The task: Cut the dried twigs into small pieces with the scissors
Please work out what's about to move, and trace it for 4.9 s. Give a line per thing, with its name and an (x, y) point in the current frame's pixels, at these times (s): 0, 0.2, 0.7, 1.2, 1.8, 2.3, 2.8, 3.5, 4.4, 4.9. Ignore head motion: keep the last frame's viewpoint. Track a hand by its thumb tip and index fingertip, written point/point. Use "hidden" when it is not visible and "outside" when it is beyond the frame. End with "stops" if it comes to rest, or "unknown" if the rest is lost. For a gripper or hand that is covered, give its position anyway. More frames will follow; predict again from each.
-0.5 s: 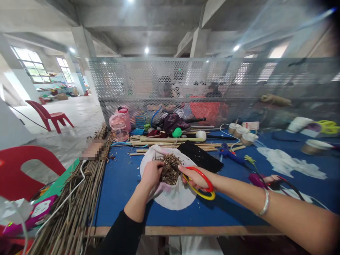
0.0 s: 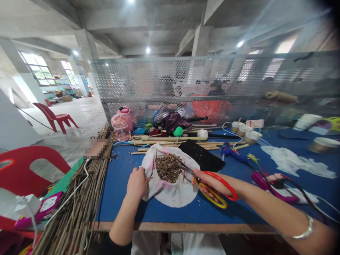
red and yellow scissors: (206, 184) (211, 189) (195, 159) (195, 162) (195, 163) (200, 172) (185, 171) (190, 176) (186, 186) (183, 181)
left hand: (146, 177)/(145, 170) (138, 171)/(138, 167) (145, 175)/(146, 176) unknown
right hand: (193, 168)/(194, 184) (199, 170)/(195, 185) (194, 147)/(187, 154) (195, 151)/(188, 158) (194, 151)/(187, 158) (190, 160)/(192, 175) (169, 163)/(178, 177) (178, 164)/(181, 178) (173, 170)/(175, 184) (172, 164)/(173, 181)

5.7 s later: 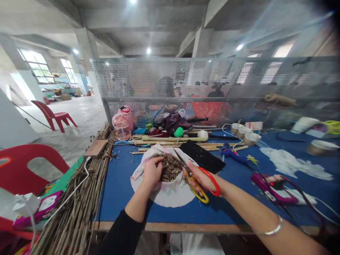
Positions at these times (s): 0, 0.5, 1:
red and yellow scissors: (197, 178) (204, 186) (194, 181)
left hand: (159, 162)/(163, 158) (175, 160)/(173, 156) (164, 158)/(162, 155)
right hand: (188, 161)/(184, 176) (204, 167)/(190, 177) (181, 172)/(182, 179)

